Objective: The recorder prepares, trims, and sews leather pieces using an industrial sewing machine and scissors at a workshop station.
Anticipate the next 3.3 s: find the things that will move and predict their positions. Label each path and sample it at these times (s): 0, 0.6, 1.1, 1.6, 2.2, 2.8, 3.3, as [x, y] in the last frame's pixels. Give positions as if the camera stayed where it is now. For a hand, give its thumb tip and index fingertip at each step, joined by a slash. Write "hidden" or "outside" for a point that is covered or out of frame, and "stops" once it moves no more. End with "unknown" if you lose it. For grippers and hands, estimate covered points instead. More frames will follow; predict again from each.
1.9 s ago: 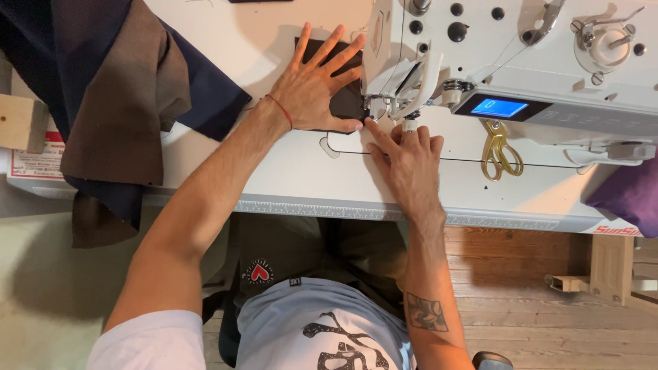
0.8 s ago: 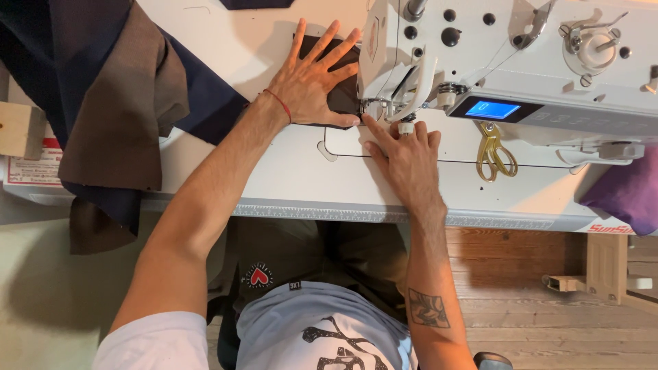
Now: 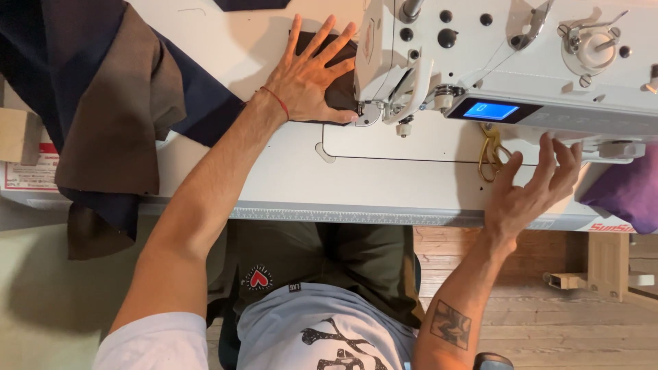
right hand: [519, 153]/[542, 134] [511, 165]/[559, 150] [518, 172]/[537, 153] [517, 170]/[548, 155] [422, 120]/[434, 92] [536, 182]/[538, 167] [651, 219]/[616, 219]

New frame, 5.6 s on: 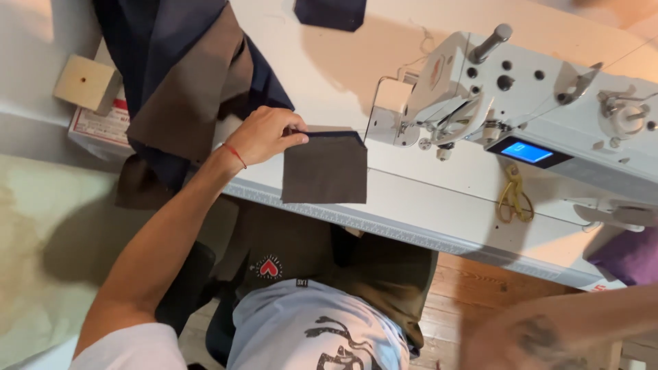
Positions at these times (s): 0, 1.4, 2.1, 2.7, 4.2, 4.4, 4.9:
dark brown fabric pocket piece with navy edging: [325, 166] [314, 155] [316, 147] [323, 157] [345, 178] [351, 175] [354, 178]
gold-handled scissors: [513, 191] [291, 187] [330, 189] [380, 205] [494, 184] [494, 171] [500, 185]
left hand: [305, 141]/[300, 133] [281, 115]/[278, 118] [292, 73]/[287, 74] [355, 128]/[345, 103] [368, 154]/[371, 150] [372, 149]/[375, 142] [368, 168]/[382, 158]

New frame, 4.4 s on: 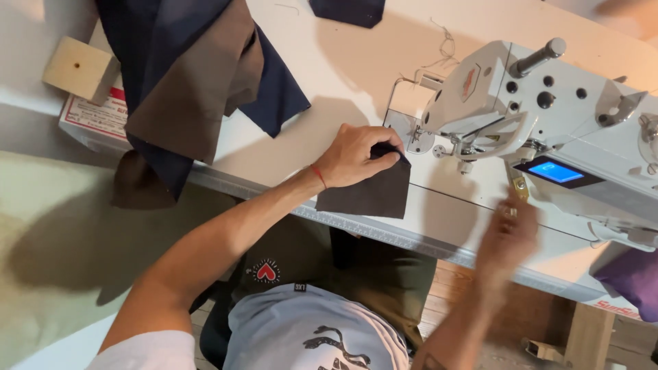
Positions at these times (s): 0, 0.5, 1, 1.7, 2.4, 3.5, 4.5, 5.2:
dark brown fabric pocket piece with navy edging: [368, 185] [369, 186] [369, 186] [370, 186] [368, 182] [373, 160] [366, 176] [364, 169]
gold-handled scissors: [517, 190] [521, 207] stops
left hand: [396, 160]/[398, 153] [387, 178]/[402, 168] [387, 176]/[405, 162] [386, 174]/[406, 160] [391, 173]/[405, 162] [400, 186]/[407, 157] [419, 146]/[413, 141] [400, 86]/[399, 85]
right hand: [495, 207]/[503, 187] [411, 179]/[418, 168] [406, 184]/[410, 169] [401, 200]/[405, 184] [402, 190]/[412, 175] [413, 179]/[417, 165] [402, 191]/[407, 176] [402, 190]/[408, 173]

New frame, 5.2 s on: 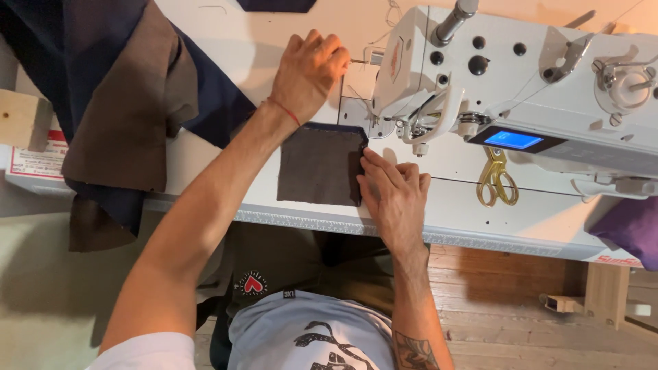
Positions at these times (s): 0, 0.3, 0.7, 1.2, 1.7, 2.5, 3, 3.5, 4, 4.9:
dark brown fabric pocket piece with navy edging: [322, 164] [323, 159] [323, 156] [326, 154] [328, 147] [329, 143] stops
left hand: [341, 69]/[339, 69] [355, 153]/[361, 136] [354, 178]/[362, 147] [352, 170]/[364, 145] [355, 161]/[366, 135] [356, 158]/[366, 136] [354, 160]/[366, 138] [357, 175]/[366, 151] [358, 180]/[365, 161] [363, 178]/[364, 151]
right hand: [361, 179]/[364, 161] [364, 174]/[367, 157] [363, 179]/[367, 159] [362, 198]/[364, 181] [365, 190]/[367, 173] [365, 185]/[368, 168] [366, 186]/[369, 168] [366, 187]/[368, 169] [416, 143]/[415, 136] [529, 210]/[566, 200]

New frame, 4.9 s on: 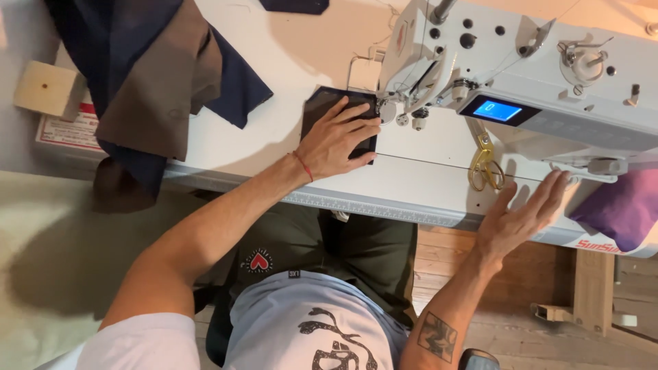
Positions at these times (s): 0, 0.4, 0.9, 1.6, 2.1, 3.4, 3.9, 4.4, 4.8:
left hand: [373, 158]/[374, 134] [372, 162]/[373, 137] [372, 163]/[374, 138] [389, 143]/[374, 116] [370, 146]/[366, 139] [379, 106]/[372, 103] [374, 98]/[367, 98] stops
right hand: [520, 189]/[551, 177] [518, 190]/[523, 181] [515, 190]/[536, 175] [519, 196]/[542, 184] [429, 159]/[433, 154] [388, 111]/[387, 118] [392, 103]/[393, 110] [398, 97]/[400, 103] [398, 99]/[402, 108]

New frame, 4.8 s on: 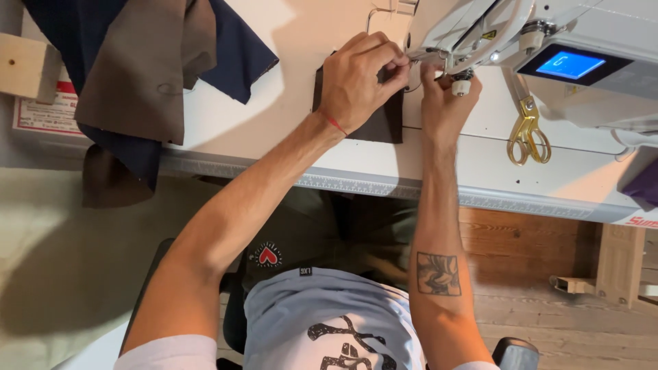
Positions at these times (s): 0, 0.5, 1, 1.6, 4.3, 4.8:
left hand: [405, 64]/[398, 62] [408, 81]/[395, 78] [380, 120]/[371, 121] [388, 86]/[378, 83] unknown
right hand: [430, 64]/[435, 74] [396, 103]/[401, 108] [385, 169]/[385, 155] [401, 122]/[403, 119] [429, 74]/[444, 95] [431, 72]/[437, 86]

